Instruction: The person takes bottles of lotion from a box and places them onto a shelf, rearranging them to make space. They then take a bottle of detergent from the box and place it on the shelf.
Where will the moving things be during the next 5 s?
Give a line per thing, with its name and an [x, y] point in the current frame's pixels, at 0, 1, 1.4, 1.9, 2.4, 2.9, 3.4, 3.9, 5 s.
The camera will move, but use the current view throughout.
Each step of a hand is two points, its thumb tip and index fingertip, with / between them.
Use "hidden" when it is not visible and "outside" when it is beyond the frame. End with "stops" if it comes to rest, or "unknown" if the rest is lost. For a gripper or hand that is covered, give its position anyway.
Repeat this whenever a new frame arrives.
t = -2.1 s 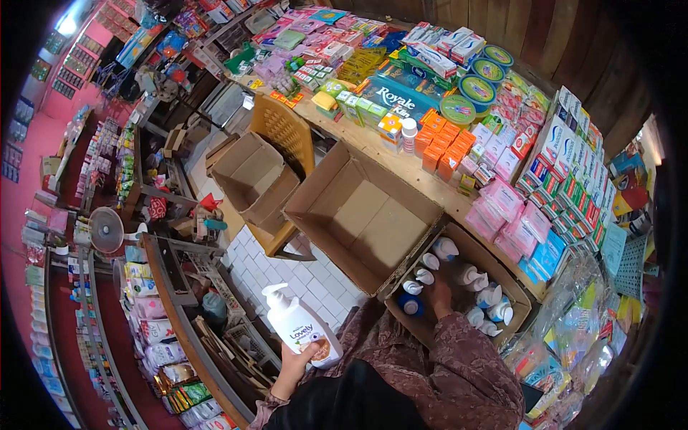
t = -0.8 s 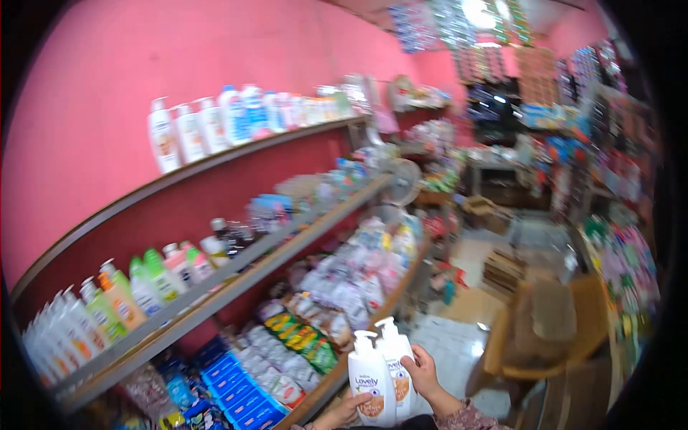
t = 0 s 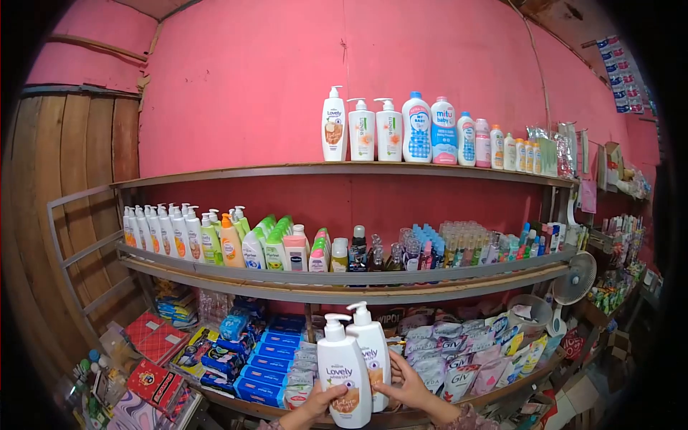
white Lovely pump bottle with brown label: [343, 376] [245, 126] [259, 129] [260, 130] [263, 130] [261, 130] [261, 130] [261, 129] [253, 133]
white Lovely pump bottle with brown label: [371, 358] [322, 117] [324, 125] [321, 126] [330, 125] [329, 126] [328, 127] [328, 127] [317, 130]
left hand: [344, 388]/[352, 376] [246, 117]/[243, 117] [262, 122]/[252, 118] [265, 135]/[248, 117] [265, 141]/[246, 121] [265, 141]/[245, 120] [264, 141]/[244, 120] [263, 142]/[245, 120] [258, 134]/[240, 113]
right hand: [375, 387]/[387, 350] [326, 128]/[343, 102] [327, 135]/[346, 112] [332, 151]/[329, 117] [329, 152]/[327, 136] [331, 154]/[327, 130] [333, 148]/[328, 131] [332, 148]/[328, 131] [322, 288]/[335, 249]

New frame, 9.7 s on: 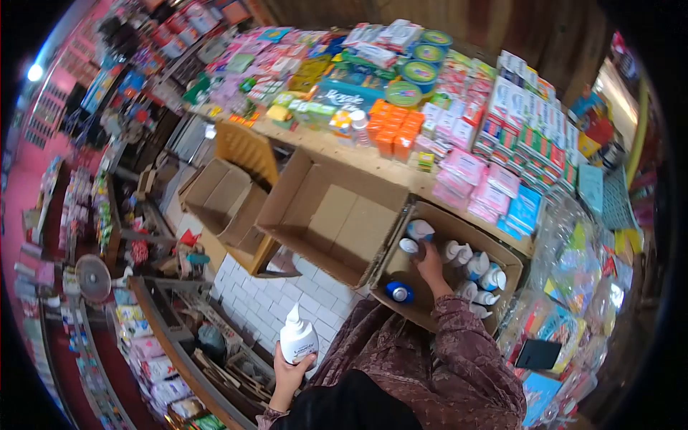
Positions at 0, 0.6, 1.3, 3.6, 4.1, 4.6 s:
white Lovely pump bottle with brown label: [298, 339] [278, 354] [199, 426] hidden hidden hidden
white Lovely pump bottle with orange label: [411, 247] [425, 253] [182, 389] hidden hidden hidden
left hand: [316, 355]/[295, 340] [296, 369]/[278, 356] outside/[195, 411] unknown
right hand: [414, 256]/[422, 239] [416, 263]/[424, 248] [156, 393]/[151, 381] unknown

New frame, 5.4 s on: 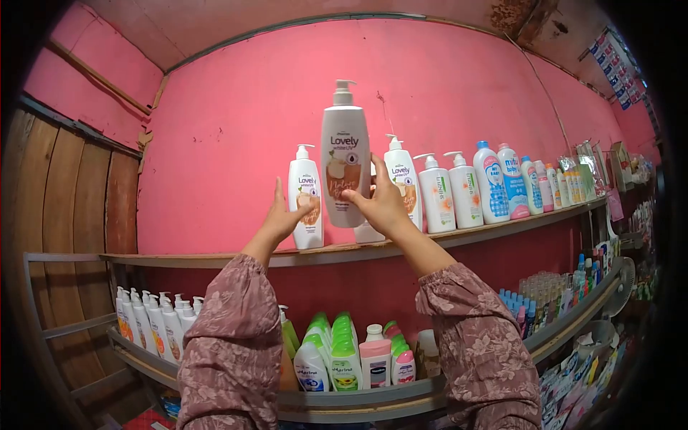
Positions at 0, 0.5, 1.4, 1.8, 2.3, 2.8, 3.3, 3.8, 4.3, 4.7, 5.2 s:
white Lovely pump bottle with brown label: [346, 163] [334, 191] [328, 197] stops
white Lovely pump bottle with orange label: [369, 230] [369, 230] [369, 230] [369, 230] [367, 195] stops
left hand: [313, 203]/[276, 180] [321, 218]/[293, 186] [317, 218]/[302, 196] [337, 222]/[309, 193] [340, 223]/[323, 203] [344, 227]/[317, 209] [341, 227]/[316, 211] [342, 228]/[314, 211] [342, 227]/[315, 213] stops
right hand: [344, 195]/[368, 158] [334, 215]/[359, 169] [332, 233]/[338, 185] [346, 226]/[347, 199] [371, 227]/[376, 207] [374, 222]/[374, 204] [378, 216]/[373, 203] [376, 215]/[373, 203] [377, 219]/[374, 205] [398, 216]/[396, 196] [489, 228]/[491, 201]

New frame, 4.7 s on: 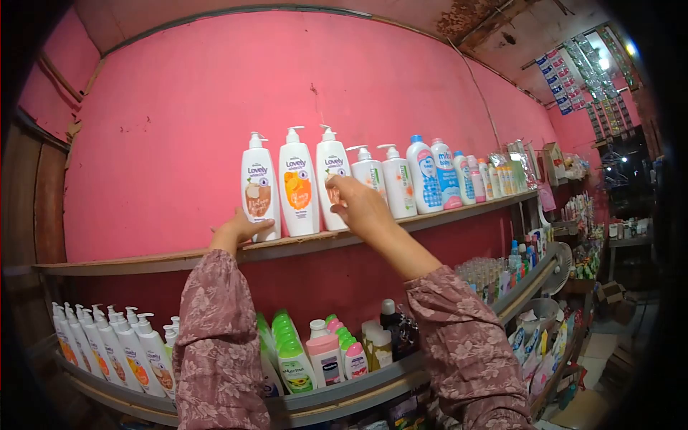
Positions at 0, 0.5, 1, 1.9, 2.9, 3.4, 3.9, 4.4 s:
left hand: [272, 224]/[250, 210] [270, 222]/[248, 210] [301, 216]/[273, 180] unknown
right hand: [336, 207]/[334, 186] [431, 216]/[432, 190] [552, 353]/[564, 321] unknown

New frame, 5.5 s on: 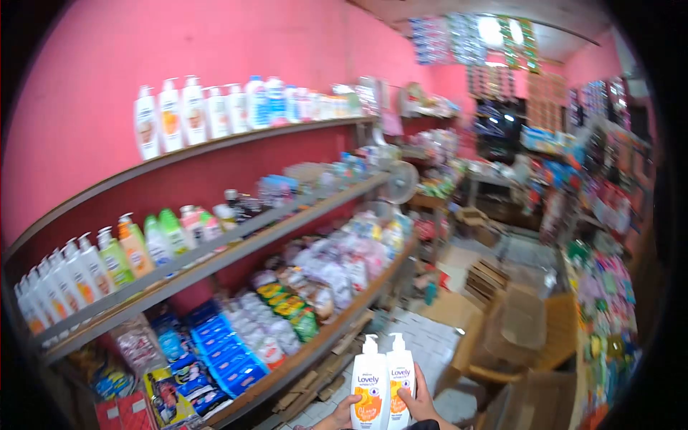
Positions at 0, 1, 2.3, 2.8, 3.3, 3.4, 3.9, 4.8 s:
white Lovely pump bottle with orange label: [370, 389] [179, 165] [118, 136] stops
white Lovely pump bottle with orange label: [400, 385] [283, 220] [177, 109] [174, 117] [170, 119] stops
left hand: [358, 398]/[377, 393] [165, 189]/[155, 183] [116, 130]/[110, 129] stops
right hand: [398, 391]/[416, 365] [286, 237]/[298, 209] [176, 111]/[190, 89] [174, 126]/[186, 101] [178, 144]/[173, 115] stops

